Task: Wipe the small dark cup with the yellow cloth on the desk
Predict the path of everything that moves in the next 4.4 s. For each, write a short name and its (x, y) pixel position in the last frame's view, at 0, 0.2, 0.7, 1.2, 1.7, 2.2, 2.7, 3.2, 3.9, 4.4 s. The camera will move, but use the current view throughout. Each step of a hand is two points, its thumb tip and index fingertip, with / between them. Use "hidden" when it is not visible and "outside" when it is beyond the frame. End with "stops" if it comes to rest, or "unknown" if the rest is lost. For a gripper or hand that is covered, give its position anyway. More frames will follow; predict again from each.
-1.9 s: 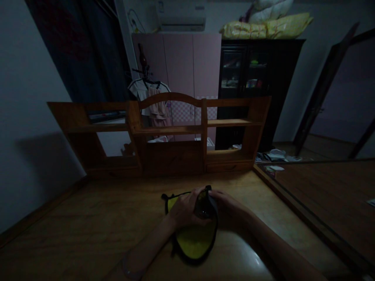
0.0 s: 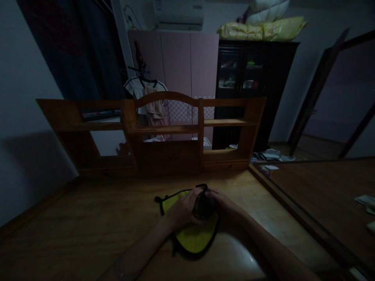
small dark glass cup: (202, 207) (203, 206) (203, 205) (203, 205) (201, 200) (198, 194) (197, 192) (196, 191) (197, 193) (200, 202)
yellow cloth with dark trim: (192, 225) (193, 225) (193, 225) (193, 223) (194, 222) (195, 217) (194, 217) (193, 216) (192, 219) (190, 223)
left hand: (205, 222)/(205, 191) (207, 224)/(205, 192) (209, 225)/(205, 191) (207, 222)/(204, 189) (207, 220)/(201, 184) (206, 209)/(193, 179) (205, 206)/(191, 177) (202, 203)/(190, 176) (203, 204)/(194, 178) (206, 214)/(205, 188)

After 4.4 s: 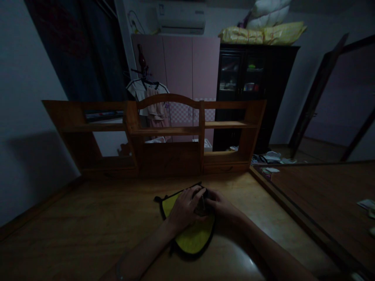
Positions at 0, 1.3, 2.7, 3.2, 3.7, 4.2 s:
left hand: (206, 216)/(206, 190) (202, 211)/(201, 188) stops

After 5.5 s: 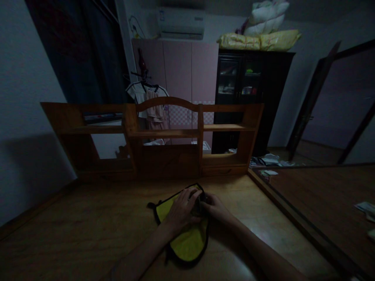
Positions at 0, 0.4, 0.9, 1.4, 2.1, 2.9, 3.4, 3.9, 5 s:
yellow cloth with dark trim: (186, 227) (187, 224) (189, 221) (189, 224) stops
left hand: (200, 216)/(202, 192) (203, 217)/(205, 191) (201, 214)/(196, 188) (202, 215)/(193, 189) (203, 215)/(193, 189) (201, 211)/(191, 187) (202, 216)/(195, 192) stops
right hand: (199, 204)/(196, 196) (201, 198)/(201, 193) (203, 194)/(201, 191) (203, 195)/(200, 191) (202, 199)/(199, 191) (202, 195)/(199, 197) (200, 206)/(194, 195) (199, 205)/(196, 195) (199, 202)/(197, 192)

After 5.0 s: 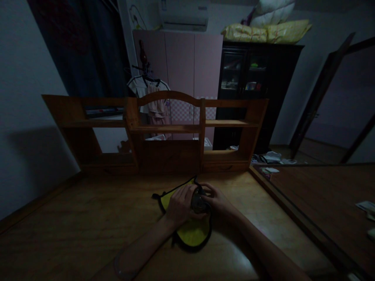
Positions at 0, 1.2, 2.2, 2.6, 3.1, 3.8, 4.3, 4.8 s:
small dark glass cup: (198, 201) (195, 191) stops
left hand: (205, 210)/(198, 188) (197, 200)/(196, 183) (195, 197)/(194, 179) (191, 197)/(197, 182) (190, 197)/(200, 185) (197, 198)/(191, 179) stops
right hand: (200, 197)/(198, 187) (203, 189)/(199, 184) (201, 195)/(198, 184) (200, 194)/(198, 185) (201, 194)/(198, 185) (202, 192)/(199, 184) (204, 188)/(199, 187) (202, 192)/(198, 186)

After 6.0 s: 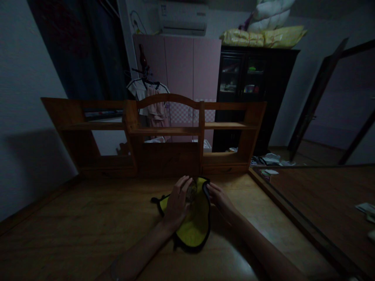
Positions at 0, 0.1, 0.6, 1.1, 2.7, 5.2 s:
small dark glass cup: (190, 191) (190, 191) (190, 192) (191, 191) (201, 200) (198, 197)
left hand: (195, 200)/(191, 180) (195, 200)/(191, 180) (196, 201)/(190, 180) (197, 199)/(188, 179) (198, 212)/(213, 201) (200, 206)/(197, 185)
right hand: (206, 186)/(203, 186) (207, 186)/(203, 185) (206, 187)/(202, 187) (206, 188)/(202, 187) (204, 199)/(201, 191) unknown

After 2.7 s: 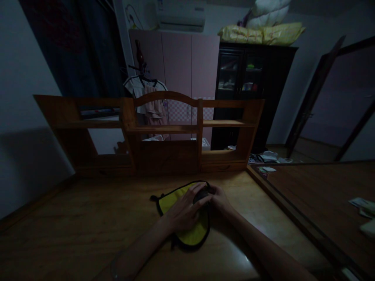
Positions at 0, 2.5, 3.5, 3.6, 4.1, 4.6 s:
small dark glass cup: (200, 197) (197, 194) (195, 193) (195, 192) stops
left hand: (197, 209)/(211, 198) (199, 203)/(196, 183) (201, 202)/(196, 181) (200, 201)/(194, 179) (199, 199)/(188, 176) (199, 200)/(191, 178)

